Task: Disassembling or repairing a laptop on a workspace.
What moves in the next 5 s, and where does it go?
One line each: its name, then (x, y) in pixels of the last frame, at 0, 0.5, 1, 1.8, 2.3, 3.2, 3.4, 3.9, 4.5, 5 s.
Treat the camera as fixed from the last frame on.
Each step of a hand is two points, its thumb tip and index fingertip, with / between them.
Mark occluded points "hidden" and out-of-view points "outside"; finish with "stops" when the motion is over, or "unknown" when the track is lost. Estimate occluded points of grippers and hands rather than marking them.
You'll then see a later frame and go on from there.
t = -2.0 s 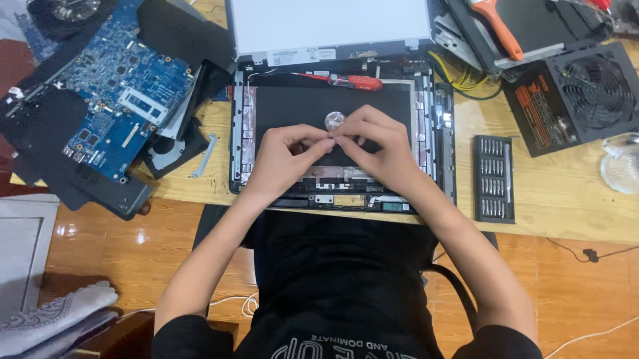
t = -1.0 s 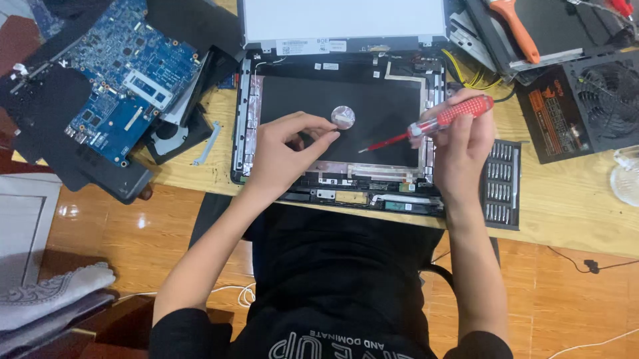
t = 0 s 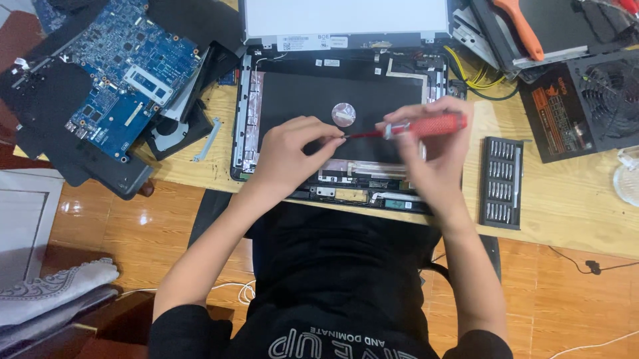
red-handled screwdriver: (409, 128) (409, 140) (412, 137) (359, 158) (337, 156) (333, 155) (331, 153) (325, 160) (331, 161) (344, 163)
left hand: (338, 141)/(338, 133) (340, 147)/(341, 134) (317, 199)/(312, 185) (315, 201)/(314, 182) (317, 200)/(316, 182) (317, 200)/(316, 182) (317, 200)/(316, 182) (312, 200)/(317, 180) (316, 189)/(311, 173) (317, 184)/(316, 173)
right hand: (407, 128)/(425, 109) (390, 138)/(409, 126) (395, 136)/(410, 123) (341, 165)/(350, 129) (323, 171)/(346, 127) (321, 162)/(331, 134) (337, 154)/(333, 121) (333, 164)/(323, 140) (333, 161)/(333, 136) (352, 162)/(356, 138)

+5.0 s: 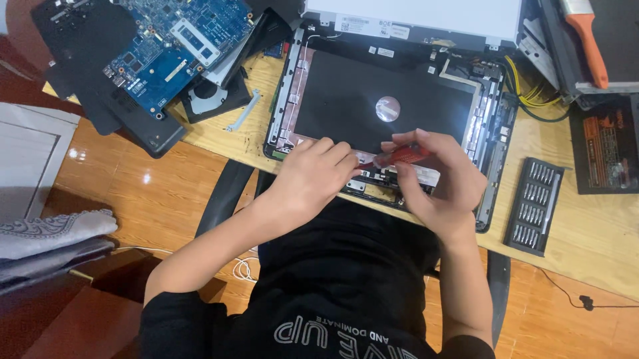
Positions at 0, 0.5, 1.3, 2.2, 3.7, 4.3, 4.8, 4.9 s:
red-handled screwdriver: (395, 158) (408, 108) (400, 111) (390, 113) stops
left hand: (354, 174)/(354, 163) (345, 147)/(362, 128) (345, 122)/(343, 83) (336, 132)/(334, 96) (321, 103)/(257, 43) (316, 102)/(251, 41) (335, 122)/(330, 79) (341, 128)/(343, 89)
right hand: (400, 158)/(415, 134) (410, 130)/(435, 129) (402, 142)/(405, 89) (245, 66)/(240, 54) (191, 28)/(191, 14) (220, 20)/(226, 14) (335, 50)/(327, 50) (359, 64)/(350, 61)

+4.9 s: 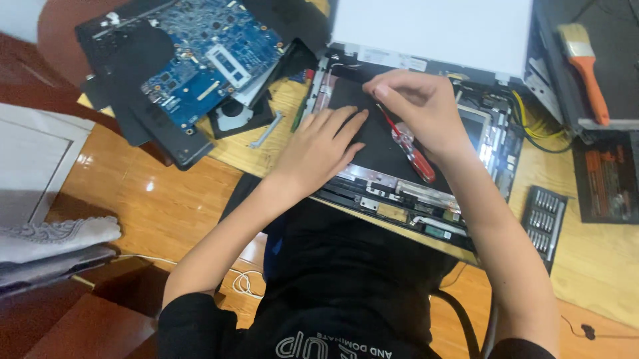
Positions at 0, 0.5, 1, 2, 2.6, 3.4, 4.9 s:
red-handled screwdriver: (407, 143) (407, 143) (407, 143) (460, 170) (458, 184) (470, 185) (430, 189)
left hand: (357, 148)/(361, 112) (395, 140)/(395, 121) (396, 140)/(404, 139) (383, 138)/(388, 151) (384, 147)/(382, 167) (394, 154)/(388, 167) (359, 218)/(363, 200)
right hand: (378, 91)/(370, 89) (414, 125)/(408, 121) (408, 137)/(403, 132) (471, 176)/(478, 168) (479, 197)/(465, 179) (467, 182)/(480, 175) (404, 180)/(420, 176)

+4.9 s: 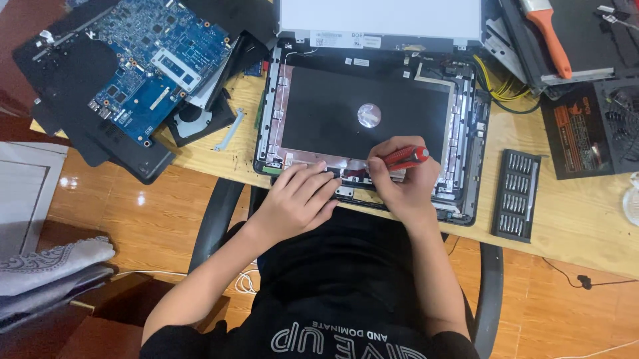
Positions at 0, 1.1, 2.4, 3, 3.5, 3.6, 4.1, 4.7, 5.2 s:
red-handled screwdriver: (397, 161) (354, 155) (355, 163) (363, 153) (360, 158) (361, 158) (356, 162) (358, 162) (360, 164)
right hand: (371, 155)/(385, 149) (356, 157)/(358, 129) (356, 167)/(360, 149) (366, 162)/(373, 141) (356, 167)/(363, 146) (362, 161)/(368, 140) (363, 166)/(366, 147) (360, 166)/(365, 150) (357, 173)/(370, 155)

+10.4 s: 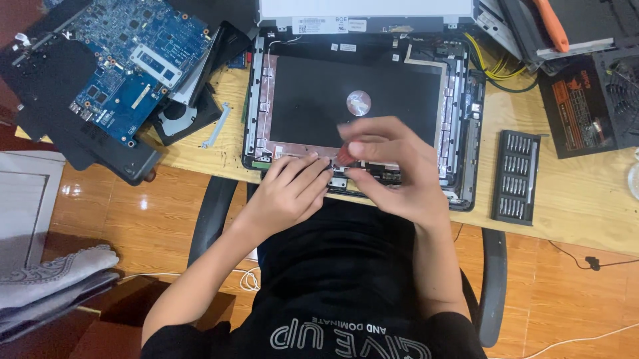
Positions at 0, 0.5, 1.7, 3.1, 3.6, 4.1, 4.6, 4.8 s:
red-handled screwdriver: (343, 157) (351, 151) (422, 84) (424, 67) (427, 68) (462, 110) (464, 110) (473, 108)
left hand: (321, 189)/(326, 172) (322, 190)/(325, 172) (324, 190)/(328, 170) (362, 140)/(360, 134) (366, 166)/(375, 159) (370, 179)/(387, 167) (413, 187)/(430, 175) (430, 176)/(445, 167)
right hand: (346, 163)/(354, 147) (350, 161)/(358, 139) (459, 57)/(468, 52) (467, 56)/(449, 66) (469, 56)/(446, 65) (502, 101)/(483, 109) (508, 107)/(488, 111) (516, 108)/(493, 112)

